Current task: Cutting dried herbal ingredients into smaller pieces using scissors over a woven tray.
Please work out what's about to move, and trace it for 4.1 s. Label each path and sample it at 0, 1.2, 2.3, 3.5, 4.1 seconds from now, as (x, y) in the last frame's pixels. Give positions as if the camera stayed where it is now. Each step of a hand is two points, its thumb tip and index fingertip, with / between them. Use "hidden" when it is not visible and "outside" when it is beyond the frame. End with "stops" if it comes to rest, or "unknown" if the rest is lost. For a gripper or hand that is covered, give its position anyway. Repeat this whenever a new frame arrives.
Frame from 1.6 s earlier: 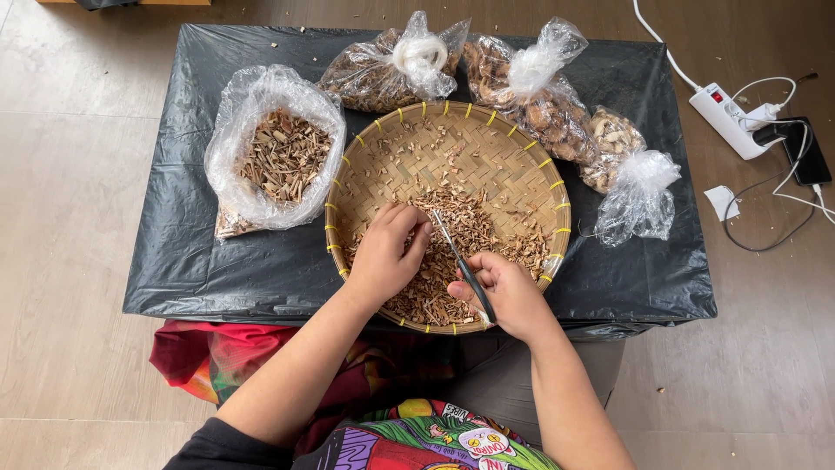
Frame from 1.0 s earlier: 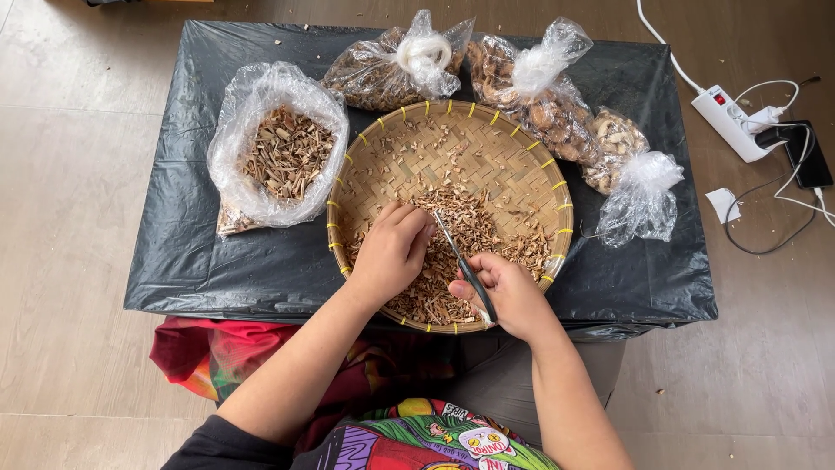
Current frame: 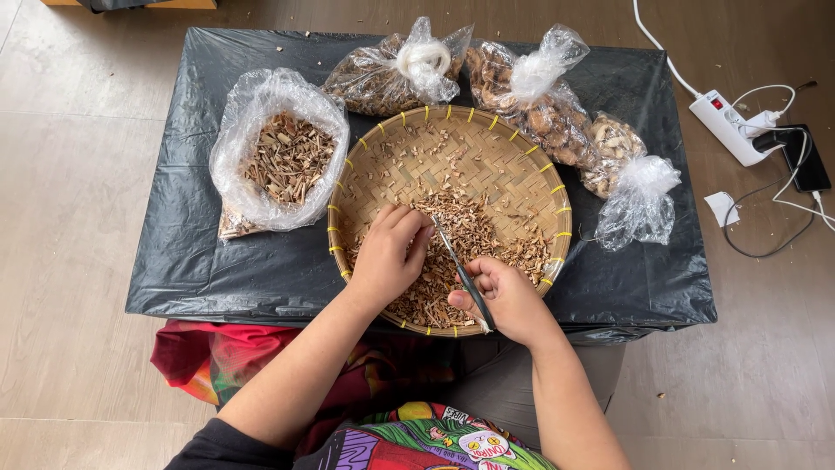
scissors with black and green handles: (465, 273) (464, 271) (464, 273) (540, 230) (520, 220)
left hand: (432, 228)/(428, 236) (430, 232)/(426, 236) (436, 239)/(432, 242) (448, 243)/(443, 234) (441, 254)/(450, 249)
right hand: (450, 298)/(458, 283) (452, 294)/(460, 283) (453, 297)/(457, 286) (566, 239)/(527, 217) (543, 216)/(505, 206)

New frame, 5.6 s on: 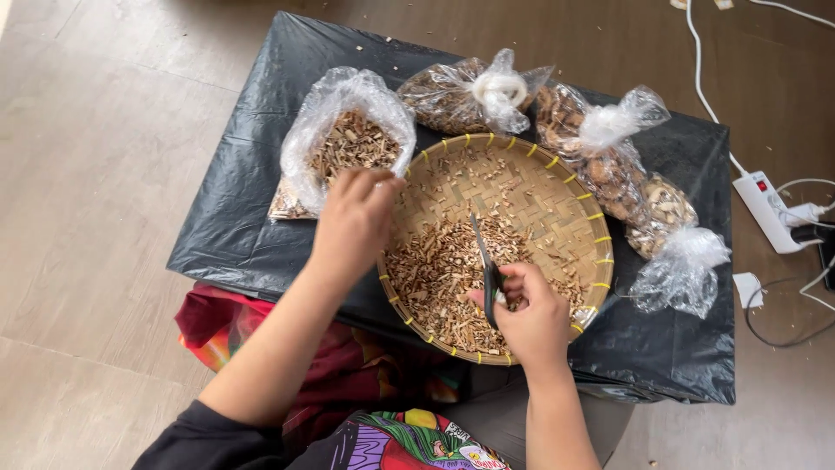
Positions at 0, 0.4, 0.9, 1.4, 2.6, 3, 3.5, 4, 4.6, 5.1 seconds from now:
scissors with black and green handles: (489, 270) (484, 279) (487, 279) (490, 280) (521, 274) (517, 291) (521, 288) (518, 292) stops
small dried herb stick: hidden hidden hidden hidden (474, 239) (494, 239) (501, 242) stops
left hand: (389, 192)/(403, 183) (347, 166)/(364, 158) (359, 162)/(364, 158) (350, 157)/(351, 146) (473, 237)/(478, 233) (493, 243)/(492, 233) (498, 246)/(498, 239) (497, 251)/(495, 248) stops
right hand: (471, 295)/(504, 275) (471, 305)/(499, 278) (472, 305)/(498, 277) (474, 308)/(499, 279) (495, 294)/(526, 267) (504, 315)/(521, 286) (509, 312)/(523, 289) (506, 308)/(513, 297) stops

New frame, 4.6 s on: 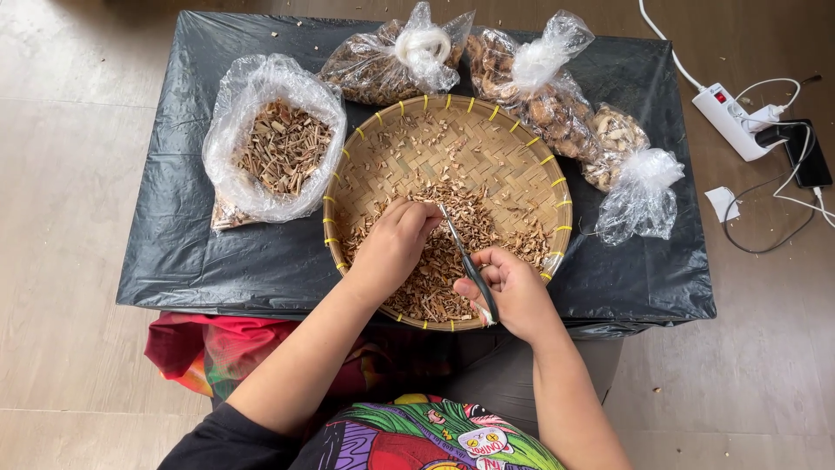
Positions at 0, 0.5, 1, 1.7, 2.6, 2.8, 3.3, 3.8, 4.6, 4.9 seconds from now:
left hand: (437, 220)/(432, 218) (442, 223)/(436, 222) (439, 221)/(435, 220) (439, 221)/(438, 222) (437, 222)/(432, 220) (437, 224)/(432, 220) (440, 224)/(438, 225) (436, 221)/(434, 219) (431, 219)/(418, 205) (427, 222)/(427, 201)

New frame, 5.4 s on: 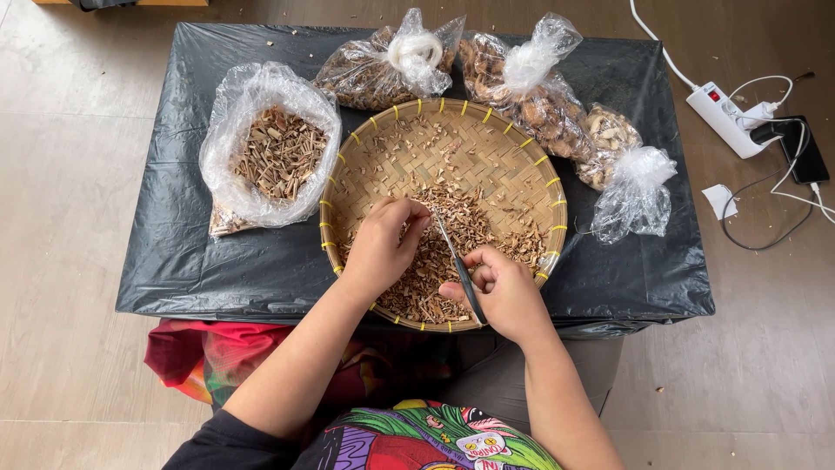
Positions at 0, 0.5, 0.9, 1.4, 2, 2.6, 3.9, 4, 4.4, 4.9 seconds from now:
scissors with black and green handles: (461, 266) (463, 269) (462, 271) (461, 268) (461, 269) (461, 271) (451, 260) (448, 259) (437, 269) (437, 270)
left hand: (426, 223)/(424, 221) (430, 225)/(427, 225) (430, 223)/(431, 224) (436, 226)/(431, 226) (432, 225)/(427, 223) (435, 226)/(435, 227) (392, 221)/(401, 216) (385, 224)/(379, 223) (246, 176)/(252, 150) (252, 167)/(264, 143)
right hand: (442, 289)/(461, 271) (445, 288)/(460, 280) (442, 297)/(461, 279) (443, 290)/(460, 280) (443, 292)/(463, 278) (441, 294)/(460, 283) (434, 289)/(466, 260) (431, 287)/(464, 255) (425, 297)/(442, 249) (427, 299)/(442, 250)

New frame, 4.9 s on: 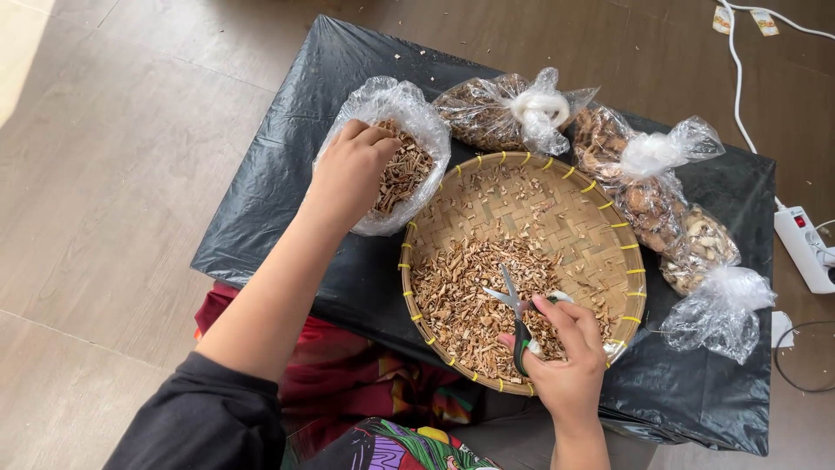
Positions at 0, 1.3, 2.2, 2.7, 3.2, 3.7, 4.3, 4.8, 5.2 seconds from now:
scissors with black and green handles: (524, 317) (525, 318) (524, 318) (529, 313) (541, 315) (547, 314) (537, 309) stops
small dried herb stick: hidden hidden hidden (468, 232) (520, 278) (517, 264) hidden hidden hidden
left hand: (377, 163)/(395, 144) (392, 178)/(389, 174) (388, 174)/(394, 164) (460, 240)/(458, 229) (516, 282)/(515, 277) (512, 270)/(513, 261) (394, 182)/(425, 168) (503, 265)/(505, 245) (519, 264)/(517, 267)
right hand: (504, 341)/(537, 300) (502, 343)/(533, 297) (504, 343)/(533, 299) (508, 341)/(539, 298) (518, 332)/(548, 302) stops

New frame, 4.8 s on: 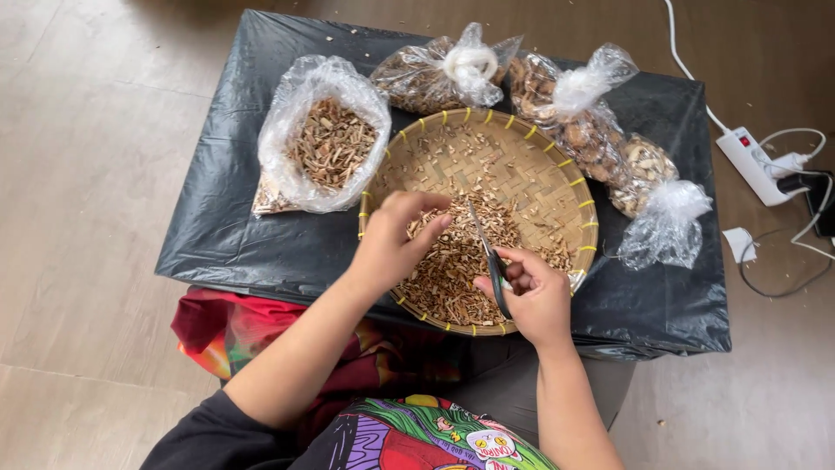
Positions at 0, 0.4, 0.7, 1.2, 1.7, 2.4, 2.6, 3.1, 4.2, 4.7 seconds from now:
left hand: (449, 222)/(449, 203) (468, 220)/(467, 225) (470, 221)/(470, 227) (472, 232)/(469, 236) (467, 231)/(465, 232) (475, 231)/(470, 234) (472, 230)/(468, 232) (475, 230)/(468, 230) (473, 230)/(465, 232) (468, 230)/(462, 234)
right hand: (478, 283)/(496, 253) (479, 282)/(498, 253) (481, 289)/(497, 255) (491, 287)/(490, 275) (492, 283)/(490, 282) stops

